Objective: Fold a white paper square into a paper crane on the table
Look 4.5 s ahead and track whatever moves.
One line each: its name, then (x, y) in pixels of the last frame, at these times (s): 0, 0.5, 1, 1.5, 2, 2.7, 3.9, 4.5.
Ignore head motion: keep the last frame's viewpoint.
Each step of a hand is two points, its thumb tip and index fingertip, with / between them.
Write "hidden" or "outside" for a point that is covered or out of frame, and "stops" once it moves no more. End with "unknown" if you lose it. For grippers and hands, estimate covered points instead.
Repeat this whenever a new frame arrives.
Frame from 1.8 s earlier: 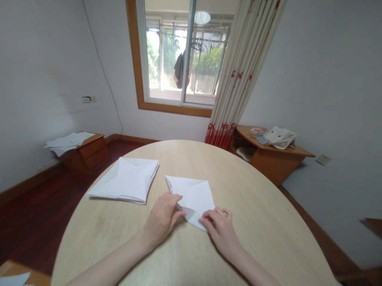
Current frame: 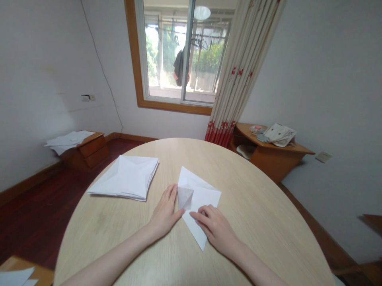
right hand: (199, 220)/(190, 216) (198, 227)/(189, 214) (198, 227)/(189, 215) (198, 227)/(190, 215) (199, 225)/(190, 218) (192, 227)/(183, 220) (215, 260)/(195, 247) (208, 255)/(199, 256)

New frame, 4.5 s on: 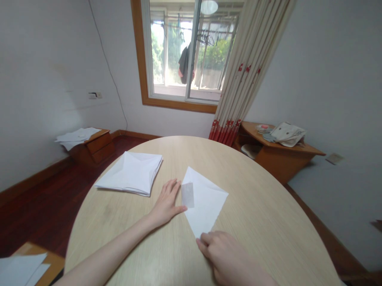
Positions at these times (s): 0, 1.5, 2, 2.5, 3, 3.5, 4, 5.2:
white paper square: (203, 202) (199, 201) (196, 201) (195, 204) (194, 209) (196, 206) (197, 206) (196, 217)
left hand: (185, 206)/(183, 182) (188, 207)/(195, 200) (184, 201)/(181, 205) (175, 192)/(174, 194) (173, 198)/(171, 183) (176, 201)/(169, 172) (176, 200)/(172, 171) (163, 177)/(175, 172)
right hand: (210, 251)/(201, 251) (204, 212)/(198, 201) (205, 212)/(197, 201) (210, 210)/(200, 203) (212, 211)/(201, 204) (218, 201)/(214, 187) (219, 201)/(219, 181) (230, 193)/(225, 180)

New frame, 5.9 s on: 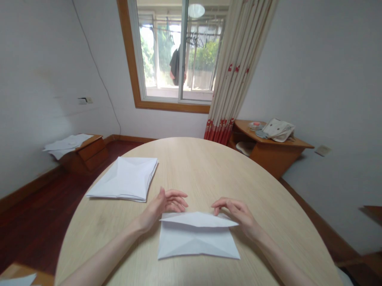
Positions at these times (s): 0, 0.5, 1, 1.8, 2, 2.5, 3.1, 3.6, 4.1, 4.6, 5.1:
white paper square: (198, 233) (195, 233) (195, 237) (190, 220) (191, 217) (191, 216) stops
left hand: (164, 186)/(186, 198) (189, 220)/(192, 220) (182, 249)/(193, 228) (181, 228)/(190, 209) (186, 223)/(191, 205) (189, 222)/(190, 203) (191, 223)/(189, 201) (189, 223)/(178, 197) (188, 223)/(166, 197) (187, 223)/(167, 196) (190, 227)/(191, 204)
right hand: (226, 201)/(212, 209) (212, 224)/(204, 222) (205, 236)/(197, 228) (196, 225)/(190, 208) (197, 222)/(191, 204) (193, 218)/(190, 201) (193, 220)/(194, 200) (198, 219)/(209, 197) (199, 218)/(216, 196) (199, 218)/(218, 196) (199, 220)/(200, 198)

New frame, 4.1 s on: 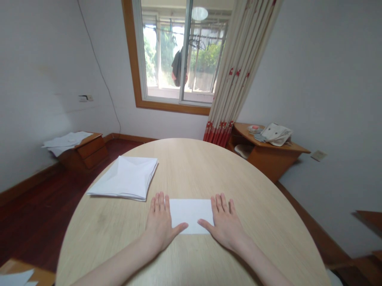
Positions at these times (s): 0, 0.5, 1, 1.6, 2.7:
left hand: (186, 222)/(166, 197) (186, 222)/(166, 196) (188, 226)/(190, 204) (183, 235)/(188, 208) (183, 211)/(187, 203)
right hand: (197, 218)/(214, 197) (197, 218)/(216, 198) (197, 220)/(199, 198) (196, 236)/(196, 203) (203, 219)/(197, 201)

